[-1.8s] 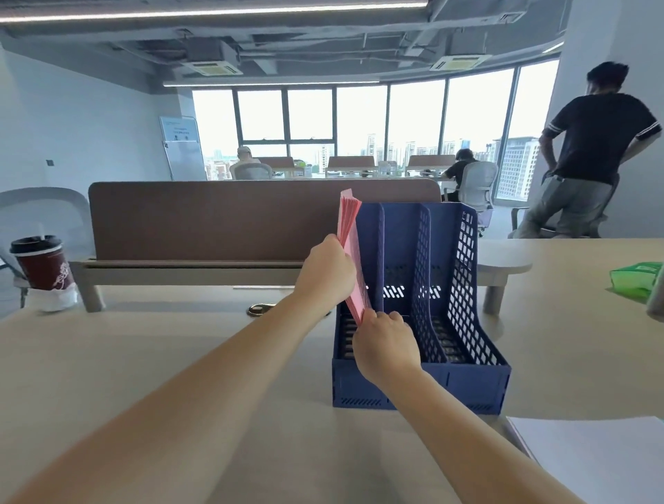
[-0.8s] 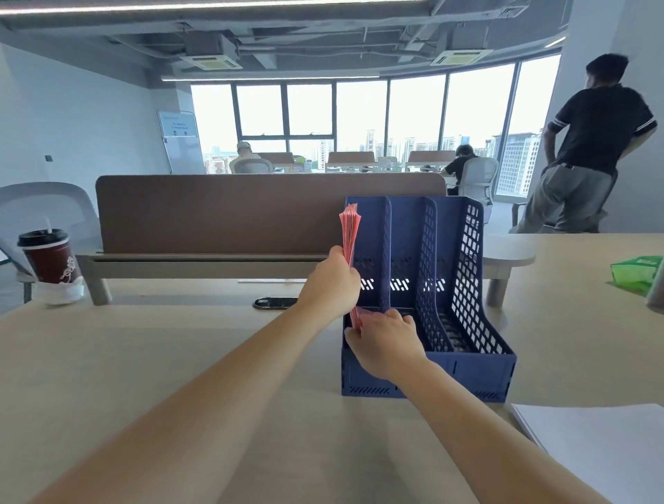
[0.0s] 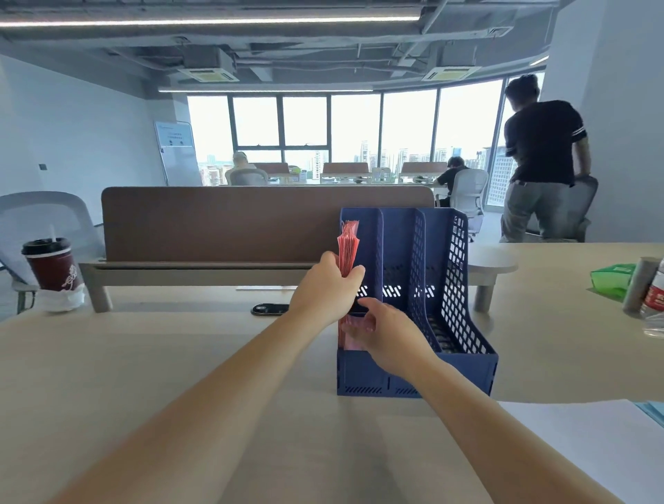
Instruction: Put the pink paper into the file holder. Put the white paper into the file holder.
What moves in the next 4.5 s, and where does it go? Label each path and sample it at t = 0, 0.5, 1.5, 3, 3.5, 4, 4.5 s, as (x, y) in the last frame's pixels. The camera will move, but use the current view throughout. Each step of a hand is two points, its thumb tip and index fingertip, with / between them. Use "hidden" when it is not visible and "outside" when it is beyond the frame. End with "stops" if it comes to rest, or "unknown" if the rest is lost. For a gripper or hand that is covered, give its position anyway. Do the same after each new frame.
pink paper stack: (348, 272) (361, 301) stops
white paper stack: (596, 449) (596, 449) outside (539, 361) (510, 390) (514, 421) (506, 417)
left hand: (361, 264)/(346, 271) (394, 317)/(381, 316) (628, 503)/(613, 495) (510, 379)/(507, 359) (510, 382)/(454, 333) (450, 293)/(422, 195) (433, 295)/(436, 237)
right hand: (342, 318)/(358, 297) (411, 345)/(421, 314) outside (631, 402)/(610, 393) (615, 404)/(573, 379) (639, 315)/outside (657, 305)/(647, 279)

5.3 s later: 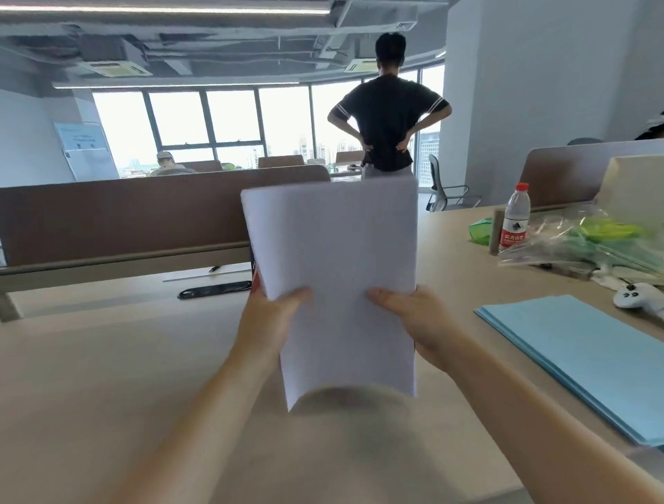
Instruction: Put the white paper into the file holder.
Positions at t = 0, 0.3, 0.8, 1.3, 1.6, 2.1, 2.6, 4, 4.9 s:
white paper stack: (341, 289) (341, 287) (336, 282) (333, 295) (310, 325) (250, 322) (303, 245) (299, 226) (290, 232)
left hand: (313, 292)/(306, 279) (314, 296)/(309, 286) (311, 307)/(308, 302) (289, 313)/(298, 313) (236, 308)/(258, 311) (169, 291)/(185, 323) (263, 214)/(279, 236) (283, 190)/(287, 200) (271, 205)/(272, 208)
right hand: (367, 297)/(366, 295) (371, 307)/(369, 305) (362, 315)/(363, 315) (362, 319)/(366, 320) (351, 334)/(347, 332) (269, 337)/(312, 285) (323, 315)/(316, 311) (314, 249)/(313, 248) (314, 275)/(304, 265)

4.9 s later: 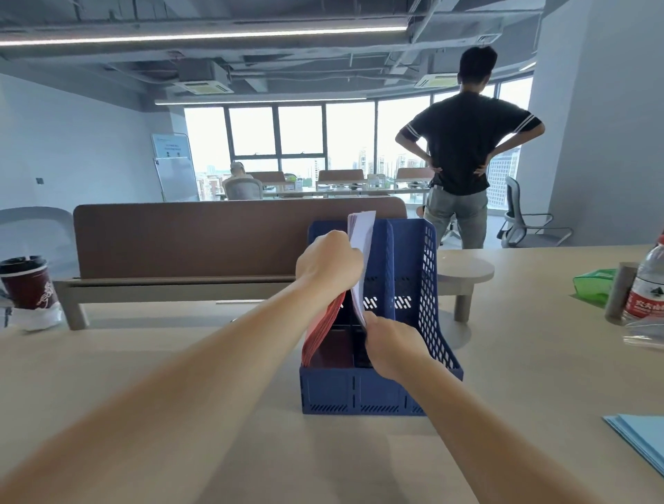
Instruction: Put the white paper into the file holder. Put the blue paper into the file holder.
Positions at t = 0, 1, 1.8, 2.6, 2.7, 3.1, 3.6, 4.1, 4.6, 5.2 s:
white paper stack: (359, 283) (357, 297) (373, 302) stops
blue paper stack: (643, 436) (643, 436) (643, 436) (643, 436) (643, 436) outside outside outside outside (525, 434)
left hand: (341, 253)/(343, 258) (352, 262)/(347, 270) (414, 329)/(423, 344) outside outside outside outside outside outside (492, 432)/(504, 414)
right hand: (382, 338)/(370, 322) (350, 347)/(358, 350) (446, 348)/(447, 361) outside outside outside outside outside outside (663, 467)/(624, 464)

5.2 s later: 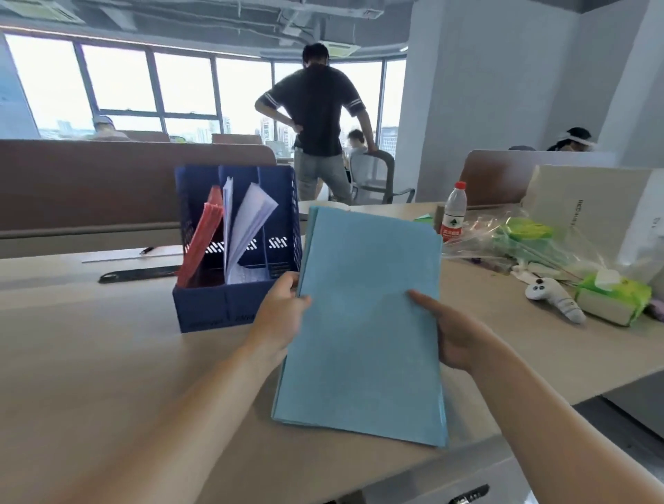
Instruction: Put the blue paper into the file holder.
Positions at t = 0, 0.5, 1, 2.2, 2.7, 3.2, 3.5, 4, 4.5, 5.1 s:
blue paper stack: (363, 322) (326, 276) (323, 274) (322, 281) (323, 275) (321, 267) (317, 276) (315, 278) (315, 278) (320, 270)
left hand: (314, 299)/(320, 285) (280, 241)/(283, 231) (275, 226)/(267, 219) (282, 246)/(290, 239) (291, 249)/(289, 241) (287, 249)/(284, 242) (283, 249)/(277, 240) (260, 196)/(263, 158) (260, 203)/(237, 180) (282, 252)/(289, 249)
right hand: (406, 299)/(393, 307) (366, 256)/(361, 252) (356, 245)/(362, 242) (349, 254)/(344, 251) (344, 260)/(345, 254) (339, 264)/(342, 260) (349, 253)/(355, 245) (352, 207)/(364, 153) (367, 192)/(390, 172) (342, 268)/(339, 264)

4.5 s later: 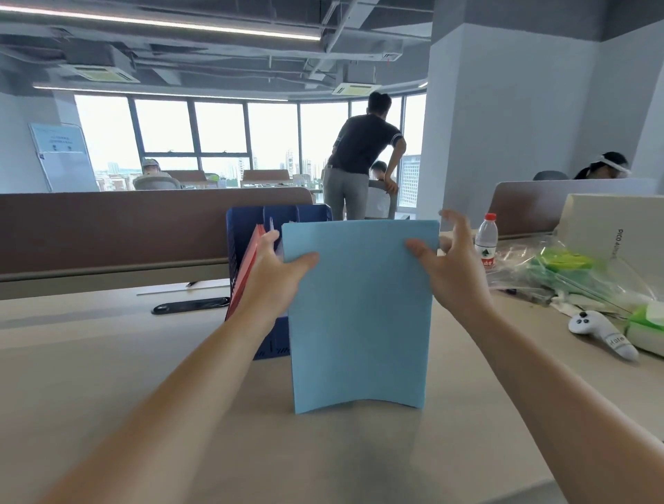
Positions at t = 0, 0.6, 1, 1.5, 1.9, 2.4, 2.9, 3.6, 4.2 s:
blue paper stack: (359, 314) (362, 306) (359, 303) (356, 301) (349, 332) (333, 318) (334, 261) (325, 228) (315, 247)
left hand: (314, 248)/(292, 227) (330, 291)/(337, 288) (323, 281)/(329, 277) (326, 293)/(329, 290) (303, 300)/(304, 316) (303, 271)/(304, 295) (326, 216)/(327, 237) (318, 194)/(319, 207) (308, 215)/(313, 224)
right hand: (410, 236)/(430, 218) (386, 305)/(382, 301) (382, 302)/(381, 300) (379, 311)/(379, 313) (375, 326)/(367, 325) (320, 329)/(331, 336) (348, 303)/(343, 306) (332, 254)/(327, 257) (325, 264)/(326, 267)

